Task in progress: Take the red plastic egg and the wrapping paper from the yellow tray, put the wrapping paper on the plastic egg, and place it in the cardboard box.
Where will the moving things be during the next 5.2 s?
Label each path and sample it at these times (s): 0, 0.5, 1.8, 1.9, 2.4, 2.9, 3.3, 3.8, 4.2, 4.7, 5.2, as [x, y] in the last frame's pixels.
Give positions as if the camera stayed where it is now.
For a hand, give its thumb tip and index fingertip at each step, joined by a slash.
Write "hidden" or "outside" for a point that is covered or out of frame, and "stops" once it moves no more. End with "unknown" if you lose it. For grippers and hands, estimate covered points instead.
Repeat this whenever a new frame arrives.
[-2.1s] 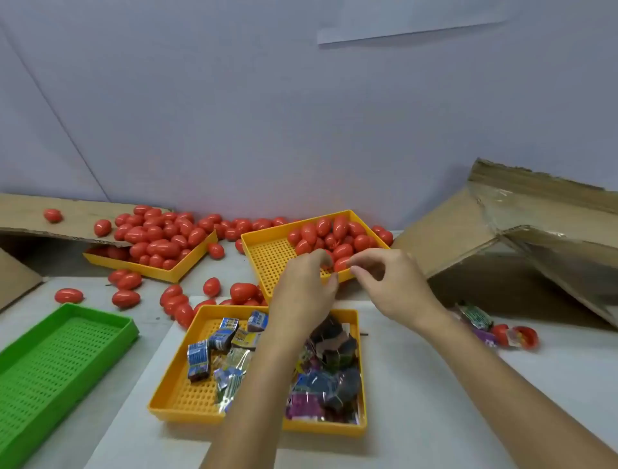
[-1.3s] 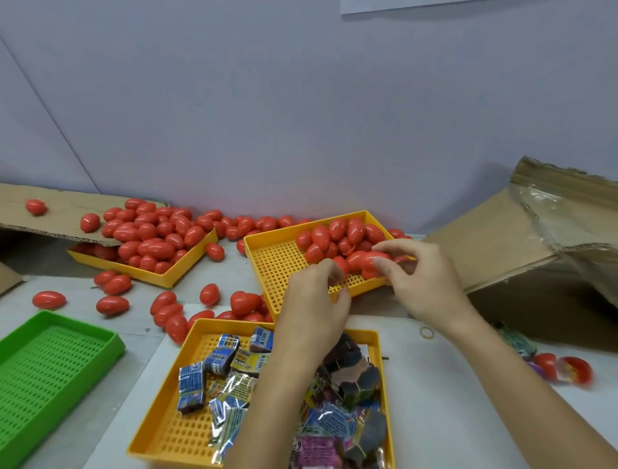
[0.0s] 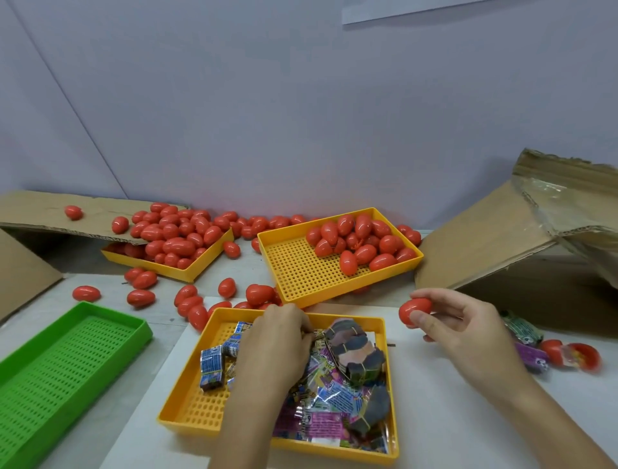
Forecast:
red plastic egg: [415, 311] [418, 314] [426, 348] stops
yellow printed wrapper sleeve: hidden [332, 291] [395, 323] [400, 320] [386, 307] [392, 309] [382, 302] [395, 310] [403, 318] [412, 315] [414, 302]
left hand: [313, 323]/[315, 321] [329, 295]/[334, 304] [408, 334]/[407, 332] [413, 329]/[412, 329] [377, 300]/[388, 307] [382, 307]/[395, 303] [373, 295]/[380, 297] [385, 301]/[390, 308] [410, 314]/[414, 308] [401, 308]/[404, 302] [390, 312]/[414, 311]
right hand: [410, 316]/[412, 295] [406, 324]/[404, 301] [403, 318]/[395, 316] [409, 318]/[401, 320] [408, 311]/[397, 303] [390, 317]/[392, 311] [391, 319]/[390, 306] [410, 304]/[385, 310] [414, 306]/[387, 306] [426, 305]/[397, 304] [416, 294]/[409, 307]

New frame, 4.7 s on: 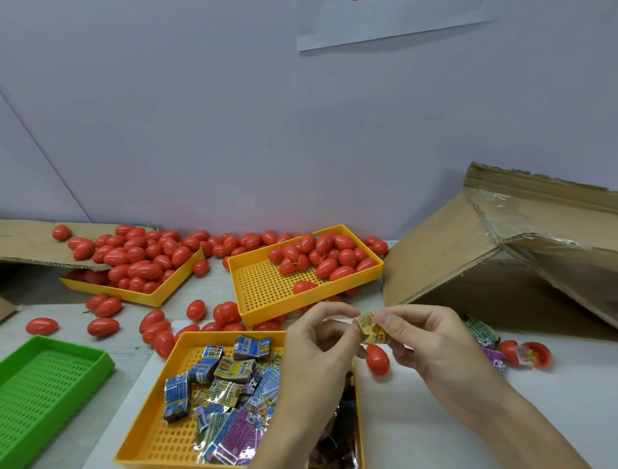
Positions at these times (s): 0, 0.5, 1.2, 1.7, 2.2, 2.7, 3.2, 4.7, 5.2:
red plastic egg: [378, 361] [378, 361] [378, 361] [378, 361] [387, 341] [395, 326] [371, 322] [368, 314] [367, 313]
yellow printed wrapper sleeve: [372, 328] [373, 315] [366, 333] [375, 350] [407, 313] [416, 304] [386, 303] [381, 300] [380, 300]
left hand: [362, 320]/[364, 315] [351, 326]/[373, 323] [356, 331]/[366, 332] [365, 337]/[374, 342] [402, 335]/[366, 334] [403, 331]/[391, 319] [389, 335]/[379, 311] [381, 331]/[360, 302] [376, 328]/[350, 294]
right hand: [381, 317]/[358, 317] [375, 306]/[369, 320] [357, 348]/[348, 322] [364, 348]/[370, 364] [409, 312]/[406, 323] [423, 303]/[414, 312] [397, 307]/[386, 303] [390, 318]/[385, 300] [390, 318]/[382, 304]

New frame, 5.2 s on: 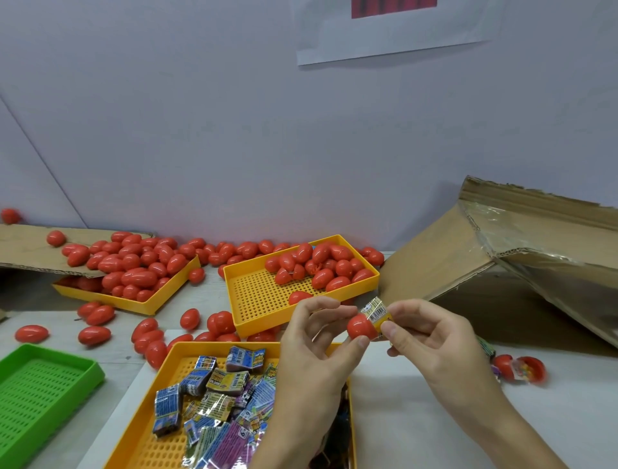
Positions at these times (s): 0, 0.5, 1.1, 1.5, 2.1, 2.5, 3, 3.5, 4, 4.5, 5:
yellow printed wrapper sleeve: [376, 312] [376, 312] [378, 317] [379, 320] [381, 316] [381, 315] [382, 315] [380, 321] [387, 320] [384, 317] [383, 316]
left hand: [371, 341]/[346, 306] [374, 340]/[349, 307] [372, 339]/[343, 302] [375, 344]/[346, 304] [374, 337]/[374, 318] [377, 333]/[376, 309] [377, 336]/[371, 311] [373, 333]/[371, 307] [378, 343]/[369, 322] [380, 341]/[369, 320] [375, 333]/[381, 308]
right hand: [385, 332]/[378, 316] [388, 332]/[379, 313] [392, 331]/[381, 318] [392, 331]/[380, 321] [383, 331]/[383, 299] [383, 331]/[385, 298] [381, 335]/[384, 294] [383, 339]/[377, 309] [386, 334]/[390, 310] [386, 334]/[378, 311] [386, 336]/[374, 313]

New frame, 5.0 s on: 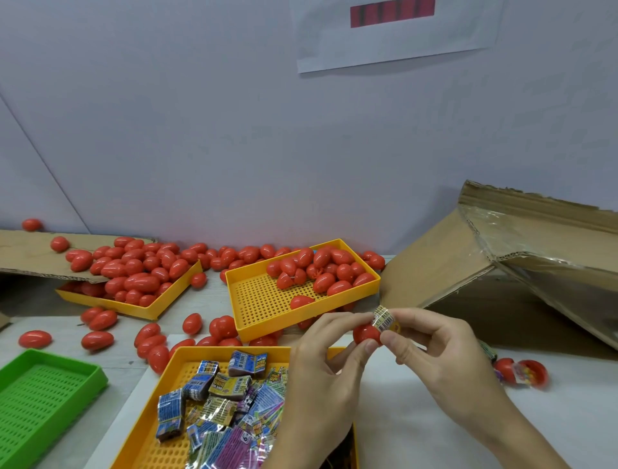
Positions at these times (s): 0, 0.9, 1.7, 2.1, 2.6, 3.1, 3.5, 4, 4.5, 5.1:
red plastic egg: [367, 335] [365, 329] [354, 323] [367, 335] [375, 344] [371, 345] [376, 331] [369, 336] [372, 341] [367, 346]
yellow printed wrapper sleeve: [384, 320] [377, 313] [366, 312] [371, 320] [375, 332] [360, 336] [368, 335] [361, 334] [363, 340] [367, 340]
left hand: [376, 337]/[382, 312] [369, 329]/[361, 308] [363, 322]/[354, 306] [378, 334]/[364, 321] [374, 327]/[386, 327] [385, 324]/[388, 355] [387, 334]/[392, 360] [377, 332]/[395, 349] [382, 336]/[391, 362] [361, 325]/[402, 361]
right hand: [387, 340]/[375, 317] [383, 329]/[377, 313] [364, 342]/[375, 307] [346, 353]/[361, 310] [366, 365]/[360, 316] [364, 370]/[350, 323] [373, 358]/[368, 315] [364, 370]/[351, 320] [375, 373]/[353, 323] [365, 377]/[352, 318]

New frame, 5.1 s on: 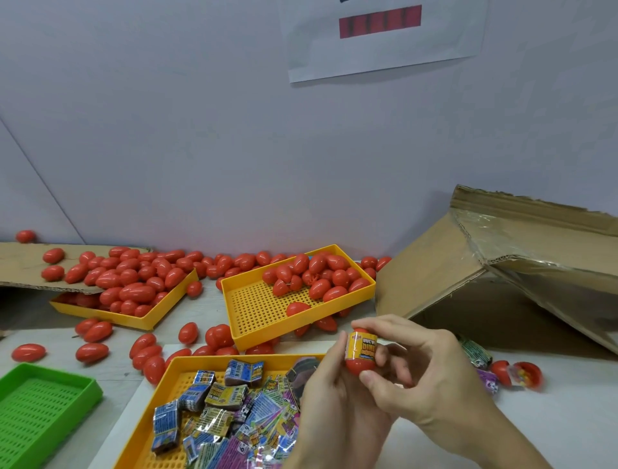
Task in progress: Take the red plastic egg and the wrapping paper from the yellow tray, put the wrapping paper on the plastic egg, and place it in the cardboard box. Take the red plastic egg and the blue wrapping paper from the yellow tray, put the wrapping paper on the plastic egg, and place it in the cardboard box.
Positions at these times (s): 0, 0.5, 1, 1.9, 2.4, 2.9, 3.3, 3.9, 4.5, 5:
red plastic egg: [361, 352] [359, 348] [363, 337] [364, 339] [353, 337] [459, 241] outside hidden hidden hidden
yellow printed wrapper sleeve: [361, 346] [360, 344] [362, 330] [364, 334] [352, 327] [454, 231] outside hidden hidden hidden
left hand: [356, 331]/[397, 366] [354, 326]/[379, 345] [353, 327]/[379, 334] [365, 335]/[374, 341] [344, 322]/[366, 327] [465, 223]/[446, 244] [442, 245]/[451, 253] [287, 334]/[284, 354] [275, 391]/[267, 399] [286, 319]/[294, 318]
right hand: [360, 384]/[346, 325] [350, 368]/[350, 321] [365, 359]/[358, 317] [359, 356]/[357, 309] [383, 330]/[369, 299] [386, 344]/[372, 332] [385, 347]/[377, 356] [382, 352]/[364, 349] [383, 354]/[363, 350] [369, 335]/[351, 333]

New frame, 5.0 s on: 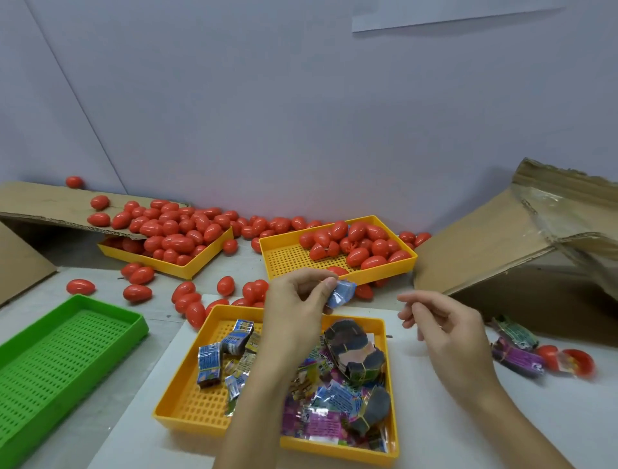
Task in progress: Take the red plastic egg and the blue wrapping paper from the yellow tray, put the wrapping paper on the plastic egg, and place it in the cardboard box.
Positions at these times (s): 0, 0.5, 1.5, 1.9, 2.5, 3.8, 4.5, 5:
blue printed wrapper sleeve: [340, 294] [395, 297] [397, 296] [392, 303] [390, 300] [396, 301] [425, 294] [435, 294]
red plastic egg: [337, 272] [337, 272] [337, 272] [337, 272] [337, 272] [337, 272] [337, 272] [377, 260]
left hand: [331, 278]/[339, 278] [387, 292]/[384, 282] [378, 293]/[384, 280] [384, 302]/[389, 282] [379, 290]/[387, 291] [381, 298]/[396, 296] [335, 252]/[342, 251] [371, 251]/[381, 246]
right hand: [413, 304]/[396, 299] [389, 304]/[398, 276] [401, 291]/[395, 272] [400, 303]/[399, 269] [405, 294]/[387, 293] [426, 277]/[392, 291] [458, 271]/[423, 283] [442, 278]/[433, 290]

